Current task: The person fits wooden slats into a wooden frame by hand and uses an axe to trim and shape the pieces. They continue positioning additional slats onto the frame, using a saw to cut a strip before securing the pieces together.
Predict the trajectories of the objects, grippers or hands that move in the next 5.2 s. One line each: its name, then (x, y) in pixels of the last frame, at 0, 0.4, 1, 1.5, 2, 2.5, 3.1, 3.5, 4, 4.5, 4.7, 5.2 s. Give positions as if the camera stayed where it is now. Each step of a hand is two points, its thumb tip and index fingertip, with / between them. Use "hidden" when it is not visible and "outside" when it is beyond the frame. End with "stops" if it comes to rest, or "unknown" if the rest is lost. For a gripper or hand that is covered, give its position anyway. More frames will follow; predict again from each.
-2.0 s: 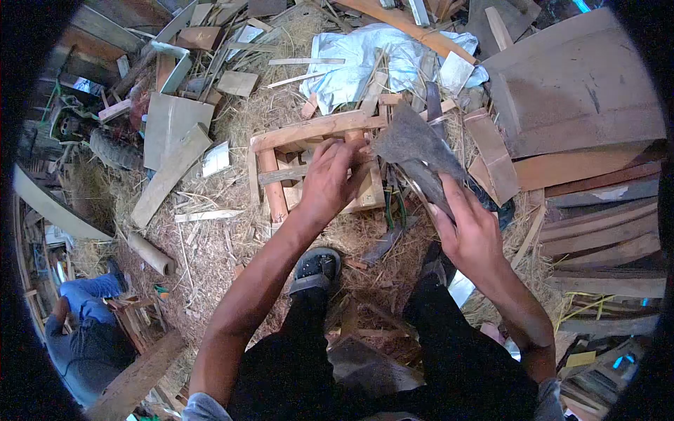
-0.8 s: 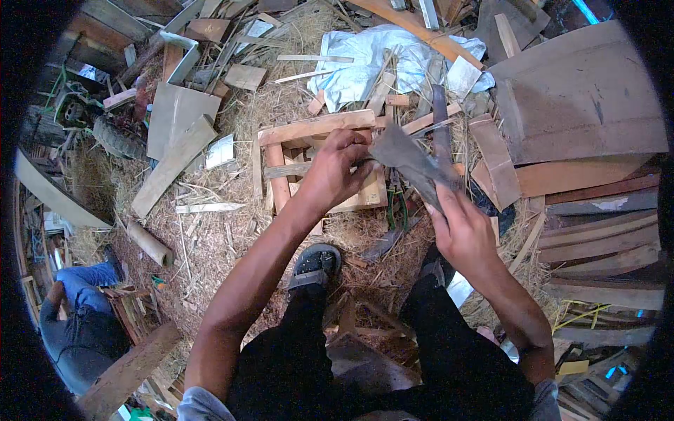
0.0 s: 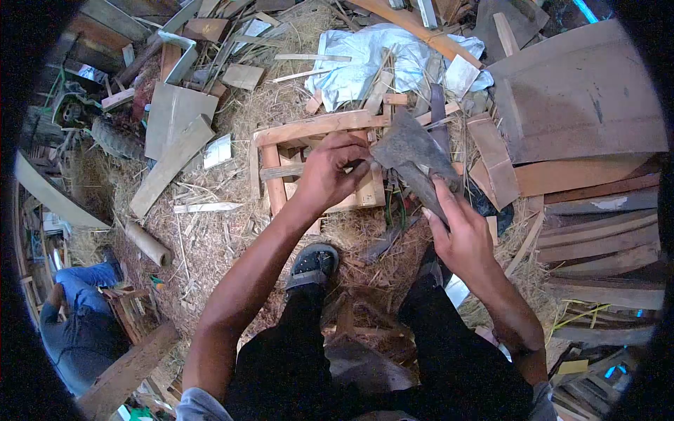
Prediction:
axe with dark steel head: (419, 163) (418, 167) (424, 165) (409, 167) (408, 172) (415, 171) (413, 169) (405, 174) (402, 169) (403, 176) (420, 163) (403, 177)
left hand: (365, 167)/(366, 156) (365, 165)/(366, 156) (367, 168)/(368, 157) (366, 166)/(366, 158) (367, 167)/(366, 159) (363, 171)/(363, 152) (361, 169)/(362, 158) (362, 170)/(364, 158) (363, 170)/(362, 157) (354, 172)/(365, 155) stops

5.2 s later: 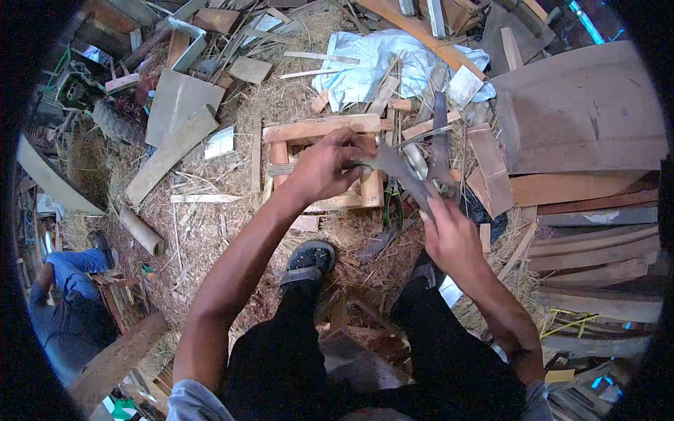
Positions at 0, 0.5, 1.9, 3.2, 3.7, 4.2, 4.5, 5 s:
axe with dark steel head: (409, 179) (428, 178) hidden hidden hidden hidden hidden hidden
slatted wooden frame: (322, 164) (322, 164) hidden hidden (330, 398) (343, 401) outside (304, 171)

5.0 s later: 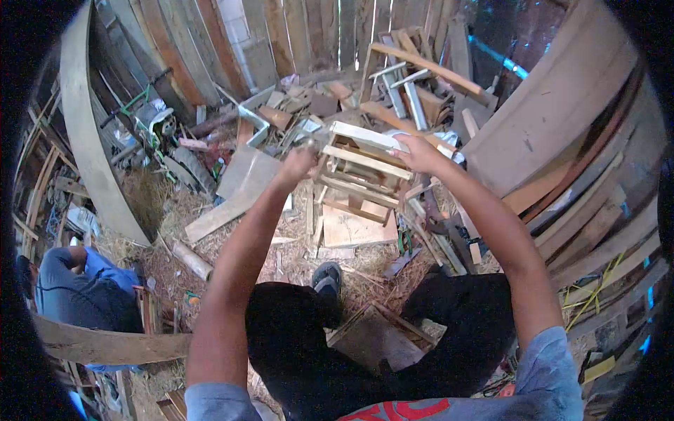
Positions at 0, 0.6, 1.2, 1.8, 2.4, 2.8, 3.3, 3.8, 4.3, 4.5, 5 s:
slatted wooden frame: (363, 172) (358, 206) stops
thin pale wooden slat: hidden (424, 237) (424, 237) hidden hidden (415, 197) (369, 183) (365, 194) (361, 193) stops
left hand: (313, 144)/(319, 153) (328, 190)/(328, 192) (390, 177)/(389, 173) (415, 215)/(417, 211) (418, 203)/(422, 200) (400, 180)/(401, 176) (352, 177)/(351, 172) (333, 187)/(333, 186) (331, 187)/(331, 190) stops
right hand: (390, 152)/(391, 140) (369, 186)/(366, 176) (409, 189)/(409, 186) (422, 236)/(425, 235) (419, 226)/(423, 221) (427, 196)/(426, 189) (391, 186)/(388, 175) (396, 192)/(396, 189) (392, 187)/(390, 186) stops

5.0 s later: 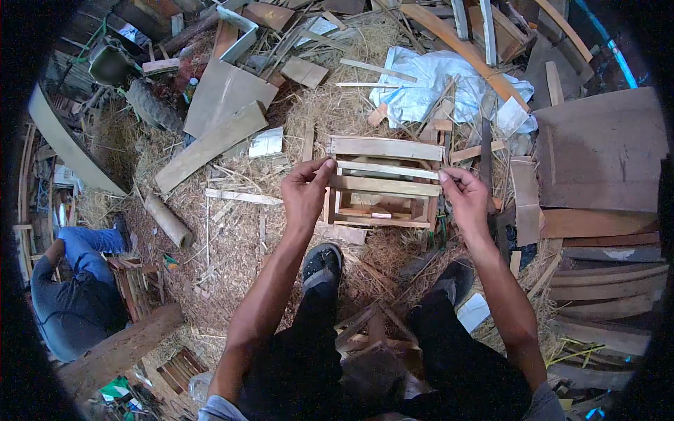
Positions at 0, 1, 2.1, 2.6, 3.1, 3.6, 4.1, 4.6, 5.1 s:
left hand: (329, 164)/(329, 163) (325, 165)/(327, 162) (326, 165)/(329, 166) (333, 169)/(331, 170) (335, 167)/(332, 167) (334, 167)/(331, 167) (336, 166)/(333, 164) (400, 198)/(402, 179) (432, 181)/(436, 167)

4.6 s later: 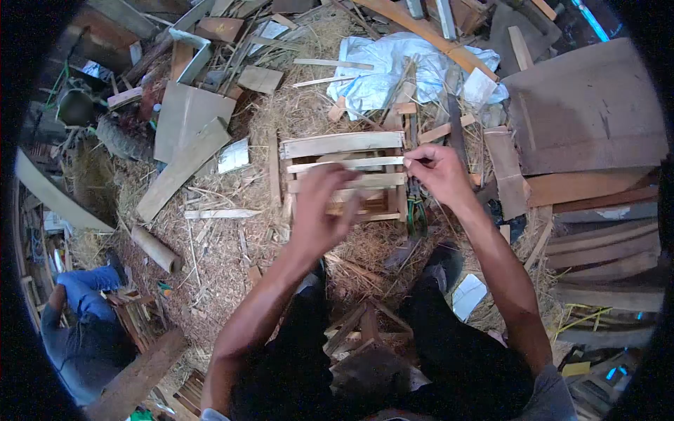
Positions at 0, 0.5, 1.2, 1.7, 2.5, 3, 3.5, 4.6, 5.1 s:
thin pale wooden slat: (347, 163) (344, 164) (346, 171) (352, 177) (369, 143) (353, 145) (348, 145) stops
hand saw with brown handle: (457, 137) (457, 137) (457, 137) (457, 137) (461, 152) (461, 146) (417, 161) (420, 167) (416, 155)
left hand: (356, 195)/(354, 175) (393, 170)/(395, 154) (399, 173)/(410, 158) (404, 171)/(411, 153) (398, 144)/(404, 127) (392, 143)/(397, 129) (391, 143)/(395, 132) (388, 142)/(397, 125) (391, 137)/(390, 124)
right hand: (407, 162)/(404, 156) (409, 165)/(407, 157) (421, 172)/(418, 163) (439, 162)/(426, 156) (451, 196)/(460, 182) (470, 192)/(478, 177) (423, 229)/(436, 202) (425, 232)/(436, 201) (422, 219)/(430, 191)

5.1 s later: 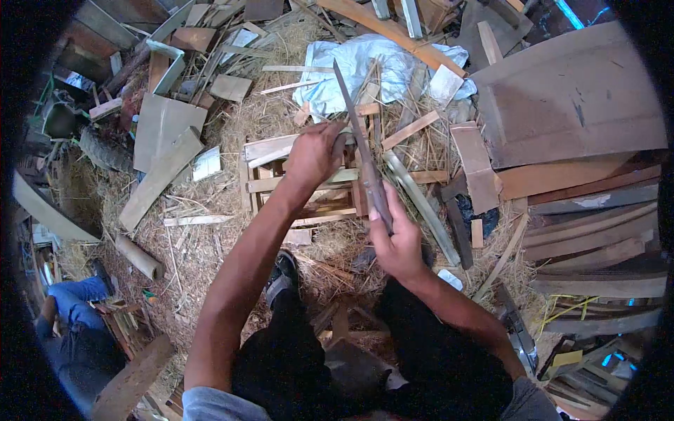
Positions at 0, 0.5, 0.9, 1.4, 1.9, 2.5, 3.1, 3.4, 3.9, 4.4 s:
thin pale wooden slat: (298, 151) (298, 152) (298, 152) (300, 146) (298, 140) (295, 141) (297, 146) (298, 145) (302, 158) (302, 185)
hand saw with brown handle: (364, 154) (368, 155) (362, 134) (476, 24) (380, 151) (356, 156) (362, 168) (363, 178) (374, 218) (374, 234)
left hand: (344, 138)/(342, 126) (343, 143)/(347, 127) (343, 143)/(344, 131) (336, 150)/(346, 124) (341, 134)/(330, 127) (343, 132)/(338, 116) (342, 136)/(335, 132) (338, 133)/(329, 128) (348, 153)/(342, 131) (356, 190)/(343, 171)
right hand: (373, 216)/(383, 189) (379, 212)/(386, 183) (377, 188)/(385, 161) (475, 90)/(482, 63) (384, 223)/(403, 195) (363, 219)/(378, 198) (368, 226)/(385, 205) (368, 246)/(385, 225) (372, 286)/(394, 274) (368, 301)/(378, 301)

